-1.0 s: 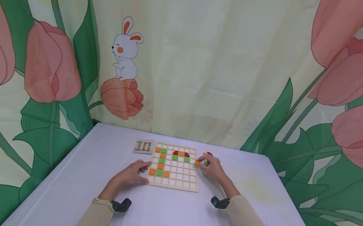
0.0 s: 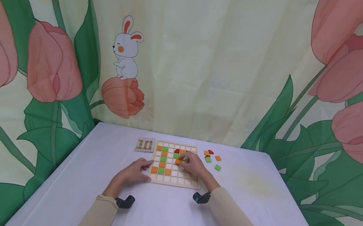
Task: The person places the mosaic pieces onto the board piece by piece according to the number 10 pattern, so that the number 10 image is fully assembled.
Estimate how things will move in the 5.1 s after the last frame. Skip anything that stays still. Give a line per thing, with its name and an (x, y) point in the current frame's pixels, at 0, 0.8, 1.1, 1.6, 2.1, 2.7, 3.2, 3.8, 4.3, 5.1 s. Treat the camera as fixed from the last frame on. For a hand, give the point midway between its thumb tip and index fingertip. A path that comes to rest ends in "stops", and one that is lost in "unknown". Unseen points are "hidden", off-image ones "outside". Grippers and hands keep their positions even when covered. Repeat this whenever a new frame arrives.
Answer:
right hand: (180, 162) (177, 162) (177, 162) (184, 159) (192, 160) (204, 162) (214, 161) (219, 160) (219, 161) (213, 160)

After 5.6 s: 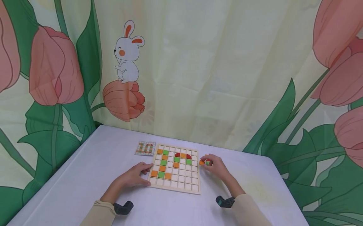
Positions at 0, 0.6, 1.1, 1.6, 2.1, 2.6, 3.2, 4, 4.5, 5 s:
orange square tile: (202, 163) (191, 167) stops
green square tile: (208, 163) (208, 163) (208, 163) (208, 163) (208, 163) (208, 163) (207, 163) (199, 164) (186, 168) (178, 171)
right hand: (203, 164) (191, 167) (189, 168) (189, 168) (197, 165) (209, 165) (208, 165) (200, 166) (187, 169) (179, 173)

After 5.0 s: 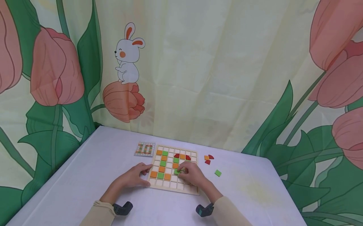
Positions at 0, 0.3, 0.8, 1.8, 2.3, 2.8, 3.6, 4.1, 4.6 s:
green square tile: (218, 173) (218, 173) (218, 173) (218, 173) (218, 173) (219, 173) (215, 173) (207, 173) (196, 173)
right hand: (178, 174) (177, 174) (176, 174) (199, 173) (213, 173) (219, 173) (217, 174) (208, 174) (197, 174)

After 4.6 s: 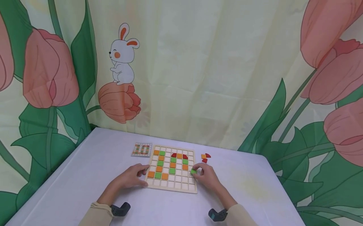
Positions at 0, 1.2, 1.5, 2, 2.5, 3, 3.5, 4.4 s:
green square tile: (193, 171) (186, 172) stops
right hand: (194, 172) (186, 175) (186, 173) (195, 170) (203, 166) (206, 163) (206, 165) (203, 165)

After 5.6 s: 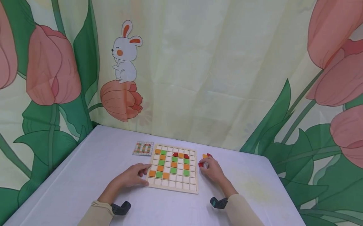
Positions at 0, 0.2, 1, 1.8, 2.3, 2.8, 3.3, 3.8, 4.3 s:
red quarter-circle tile: (201, 164) (199, 166) (188, 178) stops
right hand: (201, 167) (199, 169) (188, 180) (187, 180) (187, 179) (196, 171) (201, 164) (205, 160) (206, 159)

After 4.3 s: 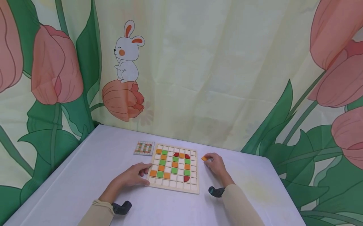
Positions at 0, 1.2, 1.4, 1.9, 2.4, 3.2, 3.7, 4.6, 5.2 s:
orange square tile: (204, 159) (187, 169) (183, 174) (181, 178) stops
red quarter-circle tile: (210, 156) (210, 156) (210, 156) (210, 156) (210, 156) (210, 156) (210, 156) (209, 155) (193, 162)
right hand: (207, 159) (189, 170) (185, 175) (182, 181) (182, 179) (201, 165) (209, 158) (211, 157) (193, 163)

